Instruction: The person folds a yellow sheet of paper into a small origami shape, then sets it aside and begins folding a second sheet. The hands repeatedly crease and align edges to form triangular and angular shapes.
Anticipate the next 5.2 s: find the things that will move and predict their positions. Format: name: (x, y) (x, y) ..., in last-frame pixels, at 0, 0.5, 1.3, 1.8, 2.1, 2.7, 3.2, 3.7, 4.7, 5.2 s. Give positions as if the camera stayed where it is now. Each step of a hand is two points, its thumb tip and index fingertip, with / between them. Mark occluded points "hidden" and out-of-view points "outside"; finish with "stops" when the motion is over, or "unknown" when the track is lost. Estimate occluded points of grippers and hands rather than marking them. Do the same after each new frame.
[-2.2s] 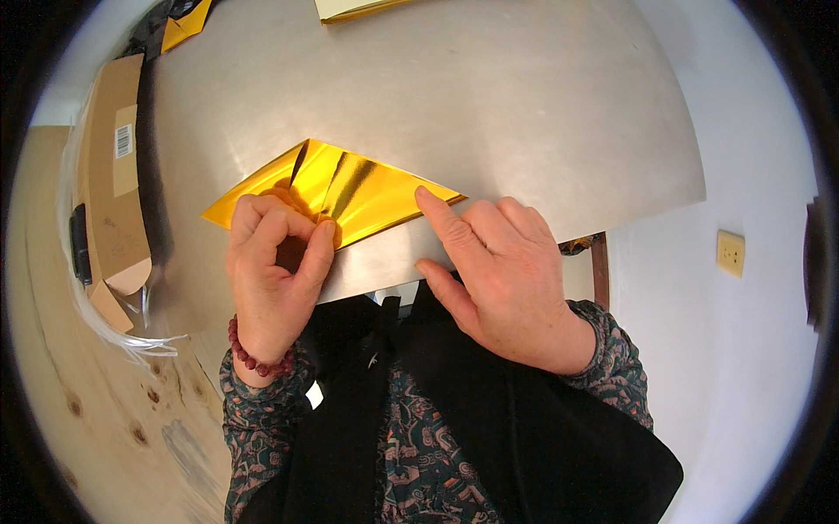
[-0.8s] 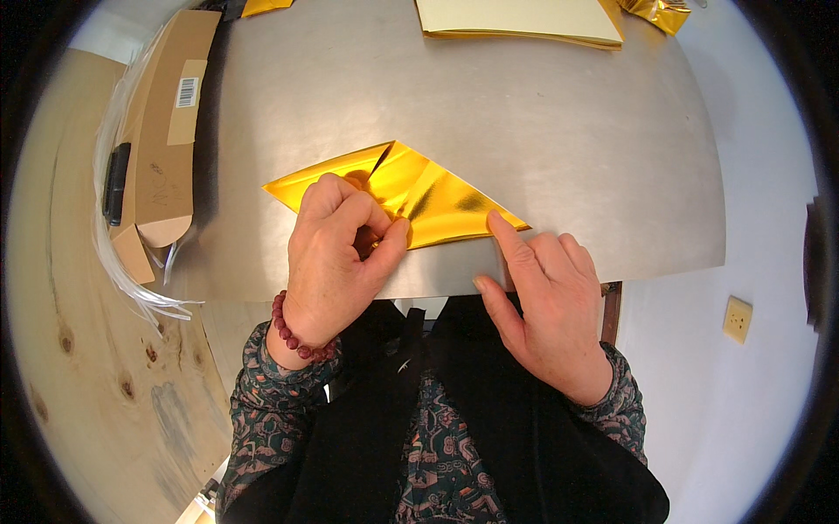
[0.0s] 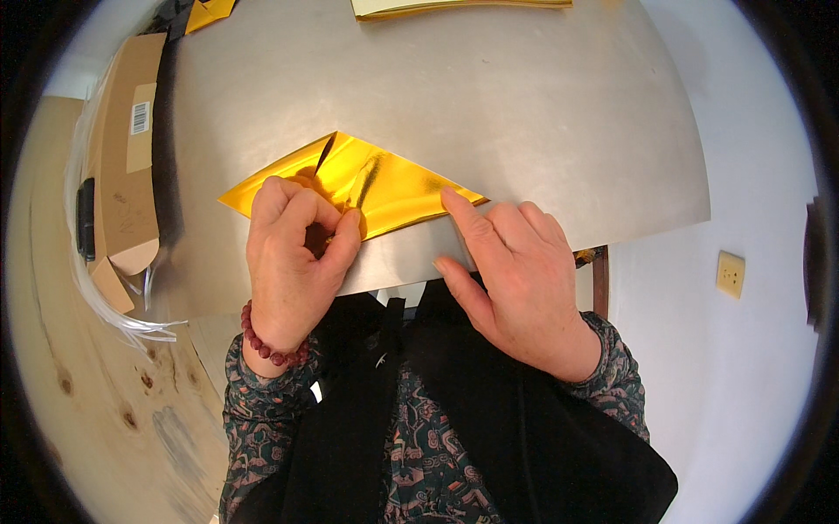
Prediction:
folded gold foil paper: (357, 185) (356, 186) (360, 178) (365, 176) (369, 173) (357, 174) (348, 181) (340, 186) (352, 194) (363, 238)
left hand: (349, 219)/(329, 227) (352, 220)/(329, 227) (367, 211)/(375, 189) (371, 206)/(376, 186) (376, 200)/(382, 186) (373, 213)/(369, 185) (466, 297)/(433, 224) (391, 307)/(354, 244) (335, 270)/(311, 213) (293, 248)/(305, 223)
right hand: (452, 263)/(453, 193) (450, 263)/(451, 194) (405, 290)/(402, 220) (474, 265)/(477, 209) (464, 226)/(454, 171) (418, 272)/(386, 143) (440, 254)/(387, 140) (437, 255)/(386, 137) (427, 260)/(382, 153) (445, 235)/(411, 167)

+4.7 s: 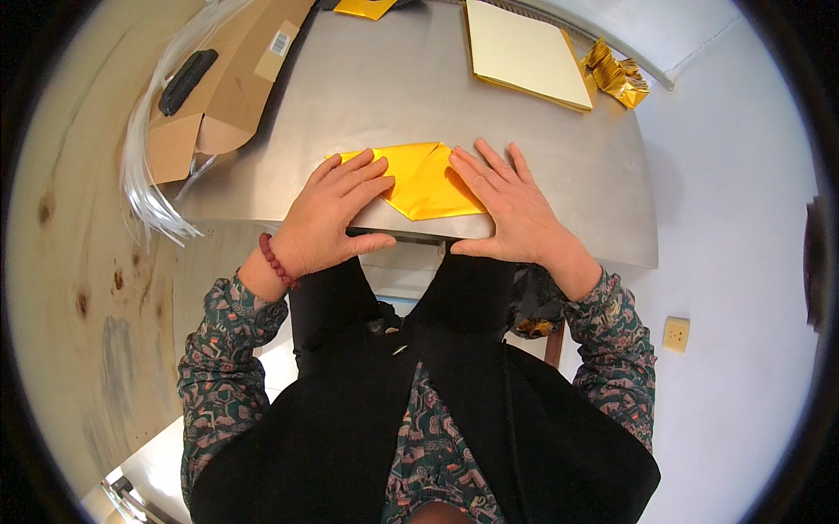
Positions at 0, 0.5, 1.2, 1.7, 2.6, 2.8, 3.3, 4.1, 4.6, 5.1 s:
folded gold foil paper: (422, 178) (437, 198) (433, 196) (450, 185) (454, 196) (445, 205) (432, 194) (453, 189) (460, 181) (462, 180)
left hand: (382, 232)/(389, 178) (387, 184)/(398, 174) (391, 233)/(405, 205) (419, 182)/(419, 174) (438, 188)/(433, 172) (433, 199)/(417, 184) (415, 181)/(401, 173) (432, 210)/(458, 148) (444, 195)/(453, 136) (436, 161)/(449, 134)
right hand: (453, 248)/(452, 159) (490, 211)/(480, 166) (462, 209)/(464, 180) (470, 210)/(475, 197) (472, 193)/(481, 185) (469, 184)/(474, 172) (439, 188)/(441, 167) (463, 207)/(469, 163) (460, 222)/(458, 179) (466, 222)/(451, 179)

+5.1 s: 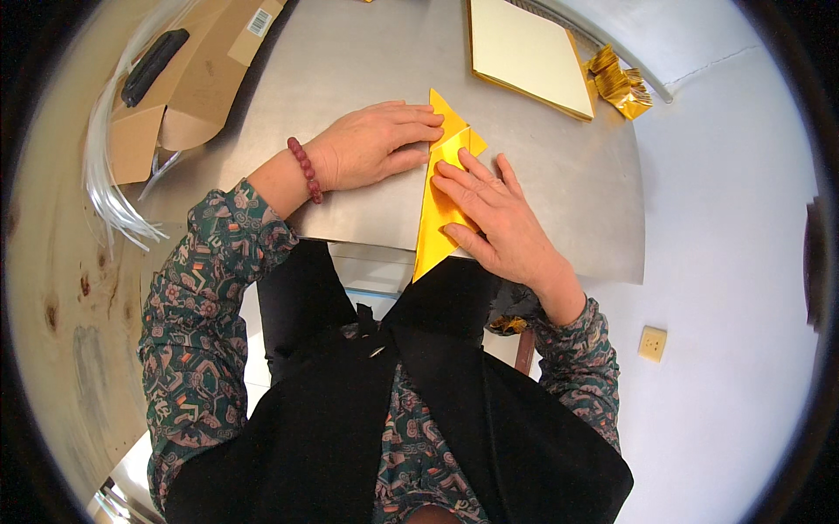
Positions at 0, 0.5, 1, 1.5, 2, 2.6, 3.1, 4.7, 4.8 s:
left hand: (419, 156)/(436, 127) (425, 173)/(434, 127) (423, 171)/(435, 127) (423, 168)/(435, 127) (426, 162)/(437, 125) (429, 171)/(437, 129) (426, 172)/(435, 131) (422, 161)/(436, 127) (422, 160)/(436, 127)
right hand: (447, 228)/(435, 180) (448, 240)/(446, 184) (430, 260)/(418, 208) (459, 238)/(437, 202) (457, 247)/(439, 208) (429, 285)/(440, 203) (444, 254)/(455, 190) (461, 240)/(459, 170) unknown

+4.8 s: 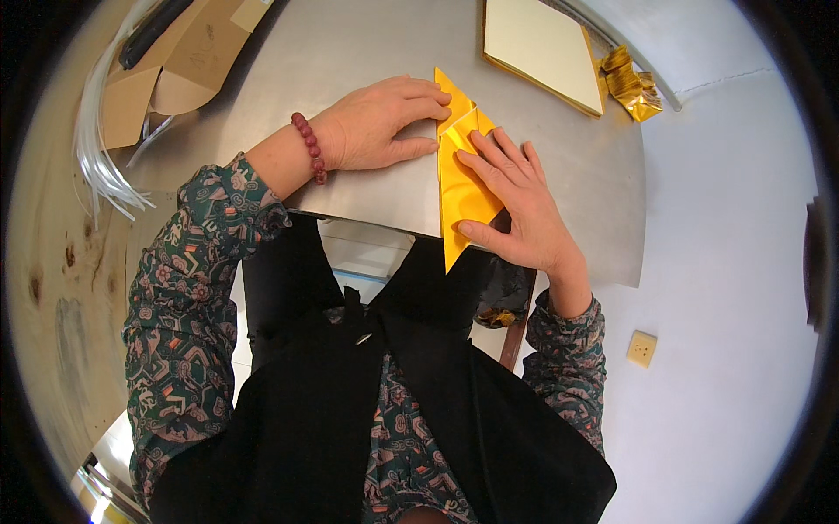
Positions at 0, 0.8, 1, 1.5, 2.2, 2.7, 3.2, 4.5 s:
folded gold foil paper: (463, 170) (462, 172) (461, 172) (443, 149) (442, 149) (442, 148) (440, 145) (437, 143)
left hand: (425, 142)/(442, 109) (438, 138)/(437, 110) (437, 139)/(440, 111) (419, 117)/(421, 102) (416, 149)/(424, 132) (417, 158)/(421, 132) (418, 174)/(421, 131) (421, 180)/(424, 132)

